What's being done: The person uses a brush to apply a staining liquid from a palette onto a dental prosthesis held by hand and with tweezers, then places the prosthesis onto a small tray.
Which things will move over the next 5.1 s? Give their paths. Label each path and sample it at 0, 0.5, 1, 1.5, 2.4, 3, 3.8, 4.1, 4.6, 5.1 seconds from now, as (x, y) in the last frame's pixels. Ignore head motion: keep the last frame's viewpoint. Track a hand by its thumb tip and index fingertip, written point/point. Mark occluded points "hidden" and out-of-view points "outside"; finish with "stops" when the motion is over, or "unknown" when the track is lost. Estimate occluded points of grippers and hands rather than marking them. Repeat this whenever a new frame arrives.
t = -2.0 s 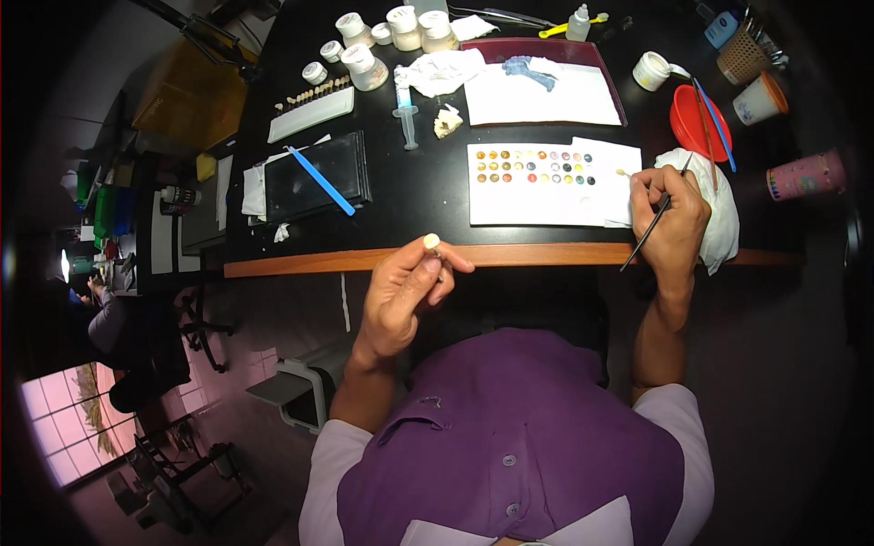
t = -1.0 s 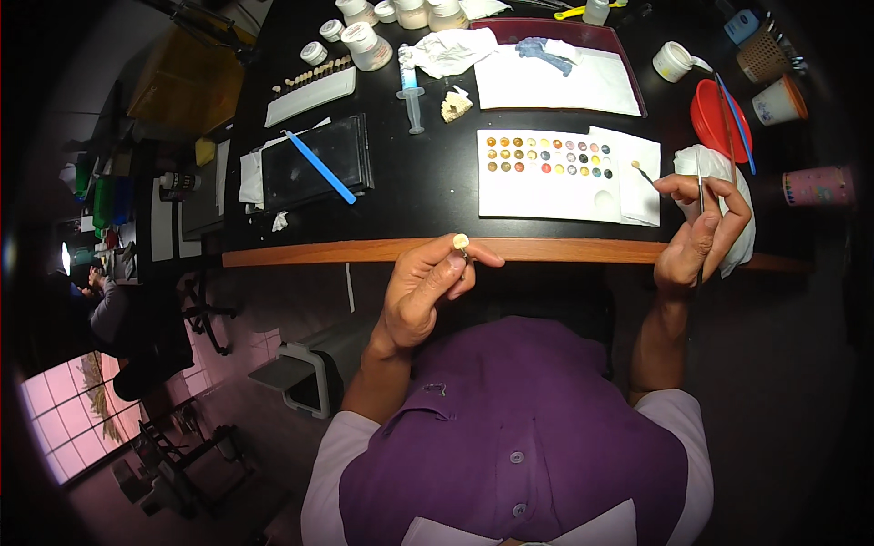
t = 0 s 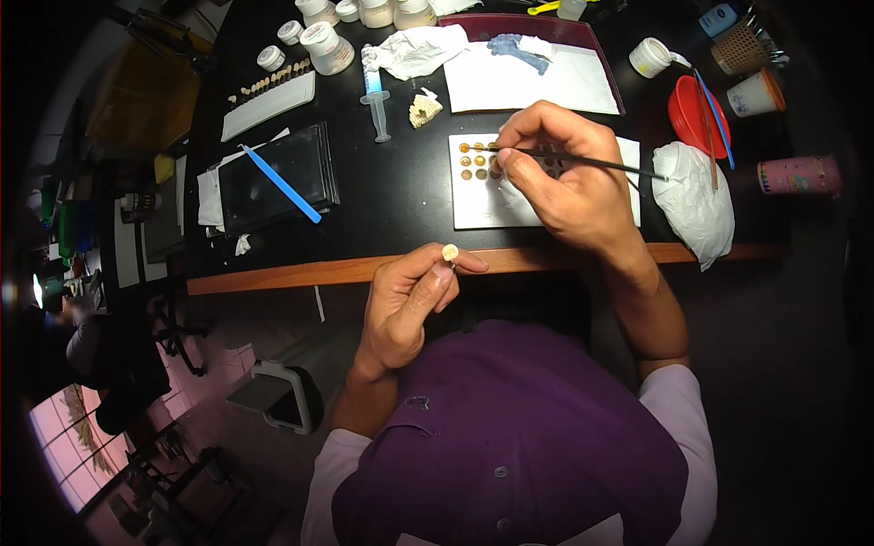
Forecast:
thin black paintbrush: (574, 160) (559, 134) (556, 135) (557, 136) (528, 316) (502, 340) (499, 358) stops
small ivory dental crown: (449, 253) (460, 264) (460, 266) (461, 266) (406, 281) (395, 283) (403, 298) stops
left hand: (440, 263)/(479, 270) (450, 272)/(481, 269) (450, 275)/(482, 271) (447, 274)/(480, 278) (405, 289)/(432, 254) (397, 289)/(421, 258) (409, 305)/(424, 274) stops
right hand: (510, 151)/(508, 151) (500, 147)/(499, 147) (499, 149)/(498, 150) (499, 151)/(500, 148) (462, 299)/(475, 298) (437, 314)/(449, 316) (440, 330)/(454, 332) (440, 334)/(451, 334) stops

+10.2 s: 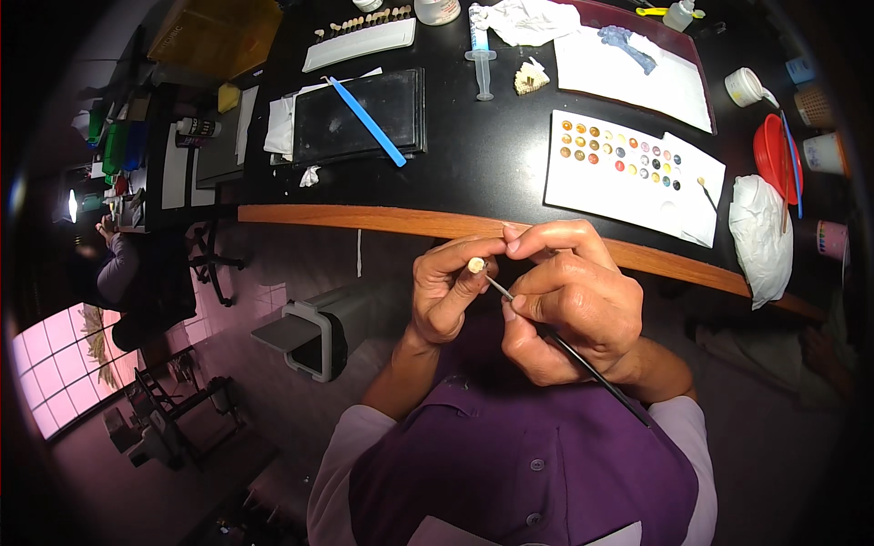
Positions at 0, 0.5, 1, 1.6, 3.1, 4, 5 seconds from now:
thin black paintbrush: (568, 348) (563, 351) (560, 333) (578, 333) (647, 236) (632, 245) (629, 246)
small ivory dental crown: (477, 265) (475, 265) (468, 241) (479, 259) (519, 162) (519, 168) (516, 169)
left hand: (479, 267)/(502, 243) (480, 271)/(500, 245) (470, 252)/(503, 235) (479, 260)/(503, 237) (498, 156)/(518, 125) stops
right hand: (518, 306)/(531, 310) (513, 308)/(524, 314) (518, 288)/(532, 297) (529, 296)/(544, 301) (577, 194)/(610, 199) (564, 197)/(589, 201) (564, 196)/(587, 199)

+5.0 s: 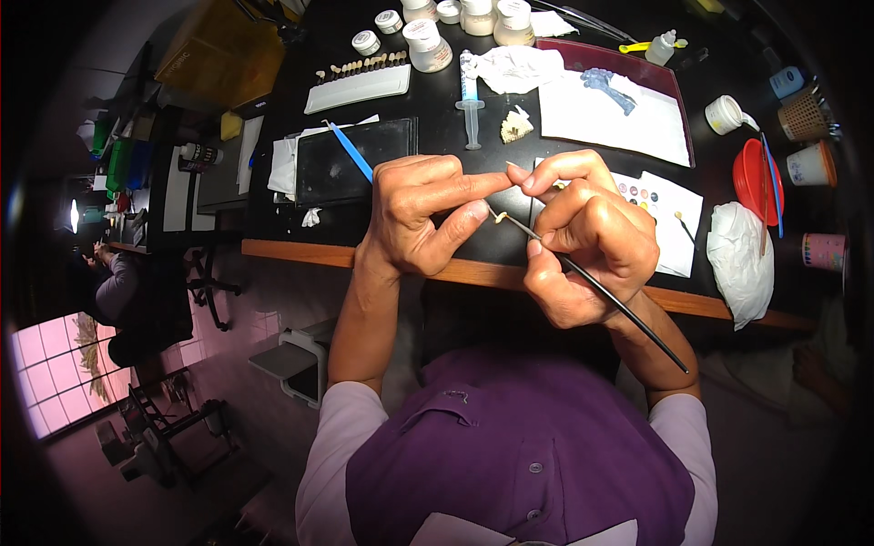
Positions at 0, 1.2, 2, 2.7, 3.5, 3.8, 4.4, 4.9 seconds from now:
thin black paintbrush: (599, 287) (585, 288) (586, 286) (590, 302) (587, 301) (598, 299) (719, 151) (730, 198)
small ivory dental crown: (500, 217) (492, 210) (491, 211) (493, 232) (491, 231) (495, 225) (449, 226) (430, 235)
metal tweezers: (489, 209) (482, 202) (481, 201) (480, 211) (478, 211) (482, 207) (424, 220) (396, 238)
left hand: (481, 209)/(501, 179) (481, 202)/(500, 172) (481, 201)/(499, 171) (480, 217)/(497, 178) (480, 218)/(497, 179) (478, 210)/(498, 173) (428, 219)/(442, 183) (408, 244)/(417, 207)
right hand: (541, 243)/(560, 247) (529, 237)/(554, 248) (532, 238)/(557, 249) (539, 260)/(559, 270) (537, 265)/(553, 270) (548, 260)/(565, 264) (672, 123)/(678, 115) (700, 188)/(702, 159)

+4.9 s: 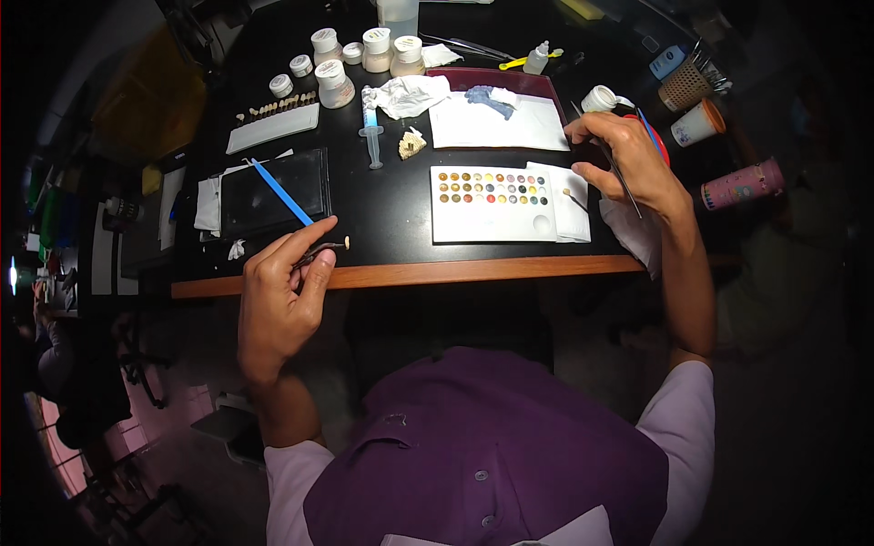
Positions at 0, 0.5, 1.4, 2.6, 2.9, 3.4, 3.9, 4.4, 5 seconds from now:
thin black paintbrush: (612, 164) (365, 198) (355, 175) (582, 209) (584, 215) (573, 222) (535, 221) (530, 221) (494, 232)
small ivory dental crown: (347, 243) (303, 297) (286, 306) (364, 259) (379, 259) (385, 256) (358, 266) stops
metal tweezers: (317, 250) (277, 310) (261, 321) (331, 269) (345, 267) (352, 263) (327, 274) stops
black rectangular palette lid: (275, 190) (270, 195) (275, 189) (493, 202) (491, 202) (491, 202) (491, 200) (487, 197) (459, 210)
blue-handled flat tool: (283, 194) (285, 193) (291, 178) (513, 195) (513, 196) (511, 193) (493, 174) (488, 167) (449, 172)
left hand: (328, 254)/(332, 220) (288, 314)/(285, 279) (272, 321)/(266, 286) (341, 275)/(344, 239) (355, 270)/(357, 240) (360, 269)/(364, 239) (337, 281)/(335, 251) (342, 280)/(342, 252) (344, 276)/(344, 247)
right hand: (582, 163)/(579, 139) (330, 217)/(314, 160) (341, 204)/(318, 150) (561, 243)/(568, 186) (562, 246)/(563, 193) (542, 239)/(547, 189) (523, 237)/(507, 178) (516, 244)/(504, 177) (484, 256)/(474, 189)

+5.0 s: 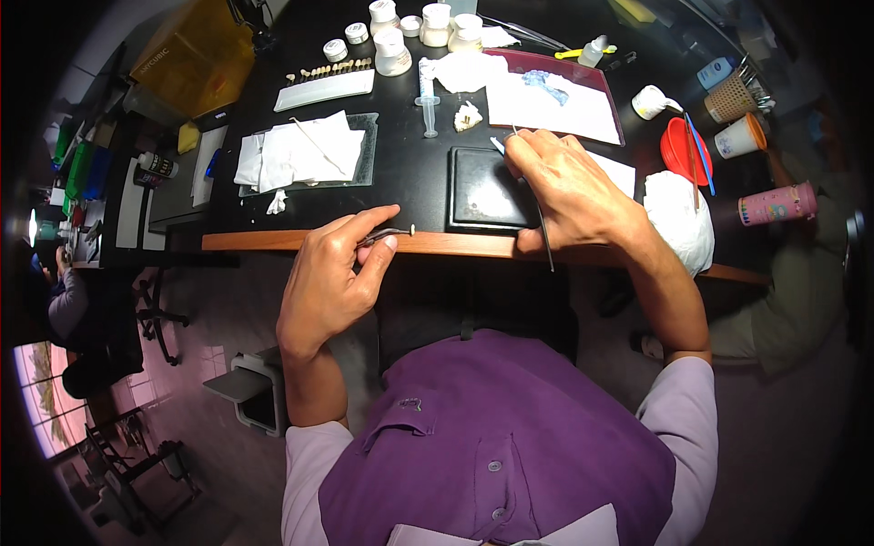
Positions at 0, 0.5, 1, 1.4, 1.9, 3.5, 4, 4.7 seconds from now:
thin black paintbrush: (541, 216) (607, 194) (568, 173) (559, 168) (544, 178) (561, 185) stops
small ivory dental crown: (411, 229) (414, 225) (476, 186) (477, 190) (463, 178) (516, 84) (508, 101) (494, 127)
metal tweezers: (377, 235) (380, 230) (445, 187) (445, 192) (440, 178) (476, 84) (460, 91) (468, 125)
blue-handled flat tool: (503, 150) (534, 184) stops
left hand: (389, 240)/(392, 212) (390, 235)/(396, 206) (458, 208)/(447, 172) (456, 212)/(446, 175) (413, 194)/(422, 167) (474, 105)/(468, 96) (460, 109)/(459, 100) (444, 147)/(434, 127)
right hand: (529, 237)/(527, 169) (614, 177)/(589, 153) (574, 172)/(562, 157) (559, 167)/(555, 153) (554, 184)/(569, 184) (616, 149)/(620, 147) (584, 186)/(588, 181) (567, 202)/(578, 201)

